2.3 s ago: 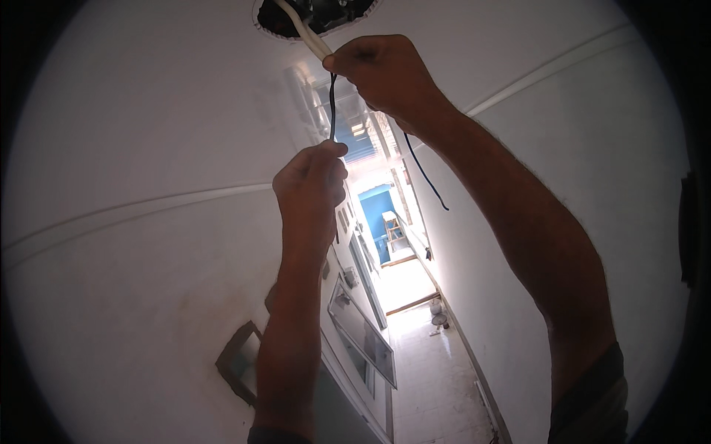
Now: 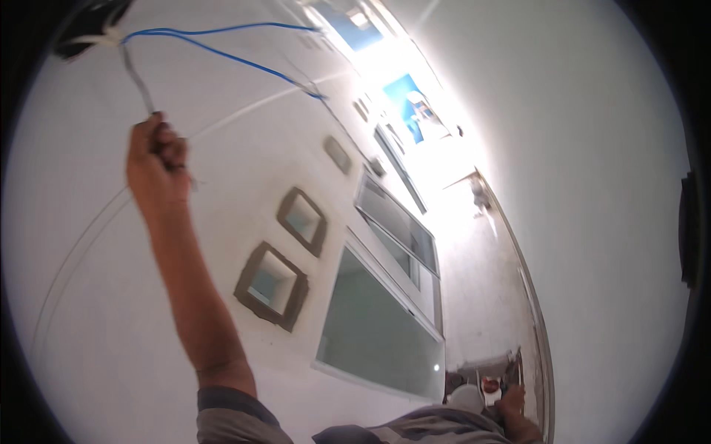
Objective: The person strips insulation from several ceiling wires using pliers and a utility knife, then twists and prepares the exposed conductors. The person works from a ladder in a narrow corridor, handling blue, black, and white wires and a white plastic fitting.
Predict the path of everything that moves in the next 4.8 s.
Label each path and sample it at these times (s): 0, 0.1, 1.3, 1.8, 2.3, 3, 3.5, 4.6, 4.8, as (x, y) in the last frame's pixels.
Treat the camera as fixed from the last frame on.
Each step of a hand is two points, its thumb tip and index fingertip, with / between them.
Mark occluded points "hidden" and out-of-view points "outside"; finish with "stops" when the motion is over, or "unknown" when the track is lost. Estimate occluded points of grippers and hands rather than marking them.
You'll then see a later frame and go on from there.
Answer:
blue-handled cutting pliers: hidden (512, 372) (200, 126) (197, 118) (207, 112) (367, 229) (551, 314) hidden hidden
pair of black wires: (140, 87) (125, 106) (117, 112) (120, 111) (124, 105) (140, 92) stops
black wire offcuts: hidden hidden hidden hidden hidden (334, 247) (532, 320) hidden hidden
left hand: (171, 129)/(177, 128) (175, 141)/(180, 137) (150, 138)/(152, 136) (148, 138)/(154, 138) (156, 131)/(163, 138) (303, 213)/(311, 205) (518, 294)/(524, 288) (177, 164)/(203, 144) (117, 116)/(157, 97)
right hand: (504, 395)/(514, 383) (505, 397)/(517, 383) (217, 151)/(206, 125) (216, 145)/(224, 120) (235, 132)/(231, 118) (360, 258)/(370, 247) (532, 332)/(540, 324) unknown

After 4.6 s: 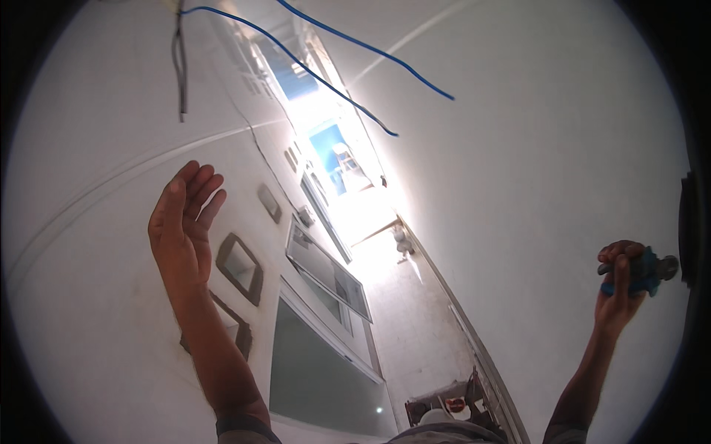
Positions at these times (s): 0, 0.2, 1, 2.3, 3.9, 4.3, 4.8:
blue-handled cutting pliers: (642, 271) (649, 97) outside outside (294, 73) hidden hidden
pair of black wires: (180, 69) (180, 69) (175, 69) (169, 83) stops
pair of blue wires: (311, 58) (311, 58) (261, 21) (278, 84) (257, 59) hidden hidden
left hand: (171, 178)/(193, 166) (129, 93)/(164, 96) (177, 24)/(190, 25) (224, 98)/(251, 83) (241, 99)/(253, 93) unknown
right hand: (622, 256)/(625, 250) (587, 72)/(581, 58) (248, 17)/outside (189, 47)/(206, 32) (317, 114)/(314, 79) (403, 235)/(401, 215) (411, 274)/(409, 256)

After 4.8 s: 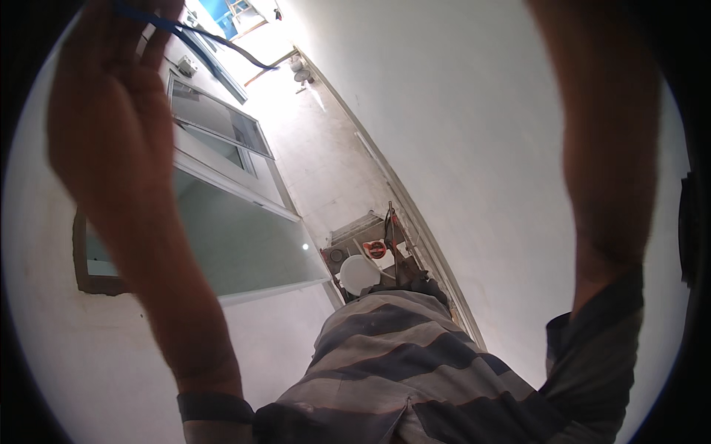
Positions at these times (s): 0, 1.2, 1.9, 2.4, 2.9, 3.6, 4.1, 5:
blue-handled cutting pliers: hidden hidden (395, 202) outside hidden hidden hidden hidden
right hand: (273, 50)/(277, 15) (437, 258)/(437, 259) (389, 206)/(388, 203) outside unknown

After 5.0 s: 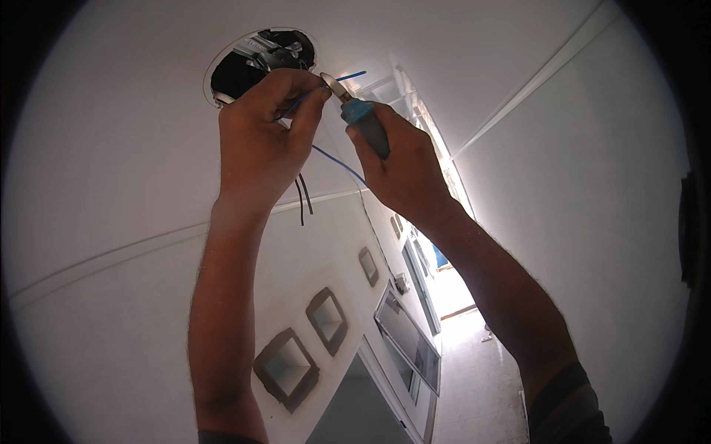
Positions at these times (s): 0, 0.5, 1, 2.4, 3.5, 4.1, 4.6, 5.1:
blue-handled cutting pliers: (359, 113) (357, 107) (362, 108) (358, 114) (398, 153) (425, 93) (366, 184) (358, 160)
pair of blue wires: (328, 83) (329, 76) (322, 85) (320, 91) (314, 138) (327, 108) (325, 112) (321, 122)
left hand: (319, 95)/(317, 85) (317, 85)/(315, 83) (331, 96)/(314, 98) (326, 105)/(310, 105) (322, 128)/(308, 121) (324, 113)/(317, 108) (320, 114)/(308, 111) (315, 128)/(308, 122)
right hand: (354, 135)/(363, 116) (357, 129)/(363, 96) (359, 131)/(367, 120) (360, 139)/(370, 133) (367, 200)/(380, 183) (390, 106)/(390, 104) (367, 212)/(365, 189) (360, 191)/(361, 159)

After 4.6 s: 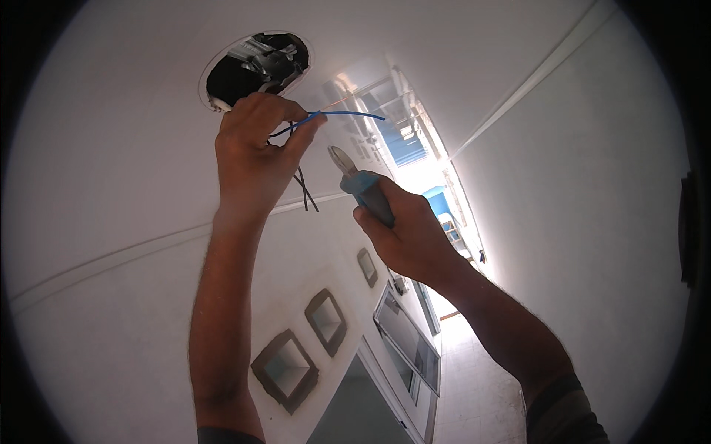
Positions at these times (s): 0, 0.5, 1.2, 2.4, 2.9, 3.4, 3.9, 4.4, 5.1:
blue-handled cutting pliers: (362, 185) (354, 162) (347, 151) (344, 143) (344, 137) (348, 140) (375, 129) (388, 204) (357, 163)
pair of blue wires: (322, 113) (315, 125) (318, 127) (333, 127) (340, 119) (301, 121) (310, 122) (319, 139) (318, 123)
left hand: (315, 117)/(304, 113) (310, 130)/(304, 124) (306, 133)/(308, 123) (305, 127)/(300, 124) (300, 117)/(298, 118) (317, 127)/(292, 130) (320, 139)/(274, 142) (331, 154)/(319, 121) (324, 130)/(319, 125)
right hand: (363, 213)/(361, 190) (356, 192)/(357, 160) (346, 177)/(354, 153) (344, 170)/(354, 138) (341, 155)/(349, 128) (347, 162)/(355, 156) (360, 155)/(367, 147) (380, 225)/(380, 202) (351, 186)/(355, 167)

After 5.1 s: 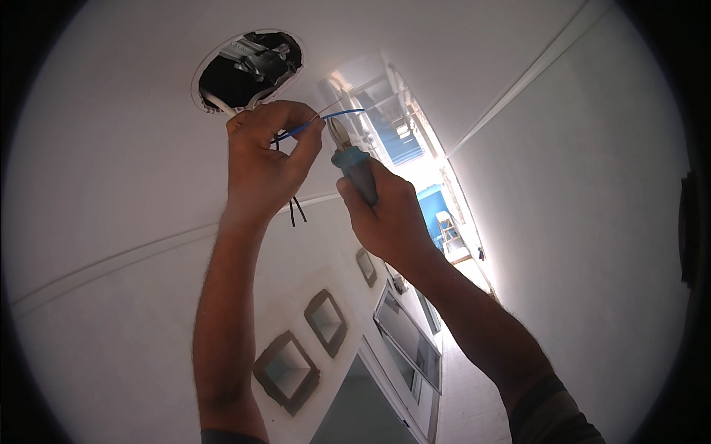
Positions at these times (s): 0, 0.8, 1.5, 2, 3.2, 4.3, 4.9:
blue-handled cutting pliers: (351, 162) (343, 149) (337, 139) (348, 136) (430, 217) outside outside
left hand: (317, 129)/(312, 125) (313, 128)/(308, 122) (305, 117)/(301, 115) (323, 126)/(300, 126) (294, 137)/(311, 119) (326, 404)/(333, 392) outside
right hand: (345, 185)/(349, 166) (337, 171)/(345, 154) (334, 157)/(341, 135) (348, 158)/(359, 157) (417, 230)/(417, 230) outside unknown

